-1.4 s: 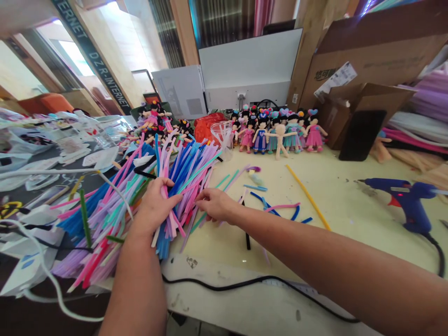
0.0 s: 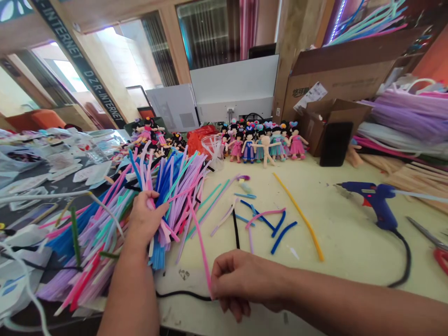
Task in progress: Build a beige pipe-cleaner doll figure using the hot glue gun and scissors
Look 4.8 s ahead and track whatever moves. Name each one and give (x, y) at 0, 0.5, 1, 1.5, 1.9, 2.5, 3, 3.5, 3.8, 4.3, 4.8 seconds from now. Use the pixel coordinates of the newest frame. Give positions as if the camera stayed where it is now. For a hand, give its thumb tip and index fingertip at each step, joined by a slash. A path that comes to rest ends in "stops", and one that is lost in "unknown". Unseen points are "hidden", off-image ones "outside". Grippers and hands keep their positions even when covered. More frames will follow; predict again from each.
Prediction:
long pink pipe cleaner: (200, 241) (211, 208) hidden hidden hidden hidden hidden hidden hidden hidden hidden
pile of multicolored pipe cleaners: (143, 205) (142, 205) (142, 206) (150, 217) (155, 218) (160, 215) (157, 227) (161, 220) (156, 216) stops
short purple pipe cleaner: hidden hidden hidden hidden hidden hidden (219, 240) (262, 218) (257, 216) hidden hidden
short black pipe cleaner: (236, 229) (236, 229) (236, 229) (236, 229) (236, 229) (236, 229) (236, 229) (236, 229) (236, 229) (248, 237) (273, 240)
lavender pipe cleaner piece: (251, 240) (251, 240) (251, 240) (251, 240) (251, 240) (251, 240) (251, 240) (251, 240) (251, 240) (251, 240) (263, 253)
short blue pipe cleaner: (283, 235) (283, 235) (283, 235) (283, 235) (283, 235) (283, 235) (283, 235) (283, 235) (283, 235) (283, 235) (290, 254)
left hand: (165, 203)/(158, 197) (171, 203)/(164, 196) (178, 204)/(184, 198) (183, 213)/(186, 196) (189, 228)/(190, 205) (198, 234)/(197, 244) (220, 222)/(213, 231) (226, 231)/(228, 230) (212, 220)/(217, 211) (215, 218)/(216, 211) (223, 224)/(227, 220)
right hand: (214, 300)/(217, 295) (207, 248)/(211, 250) (195, 208)/(192, 208) (199, 213)/(194, 215) (206, 219)/(200, 219) (207, 212)/(204, 221) (218, 232)/(226, 241) (274, 213)/(276, 224) (265, 216)/(261, 220) (240, 217)/(232, 217) (268, 209)/(255, 202)

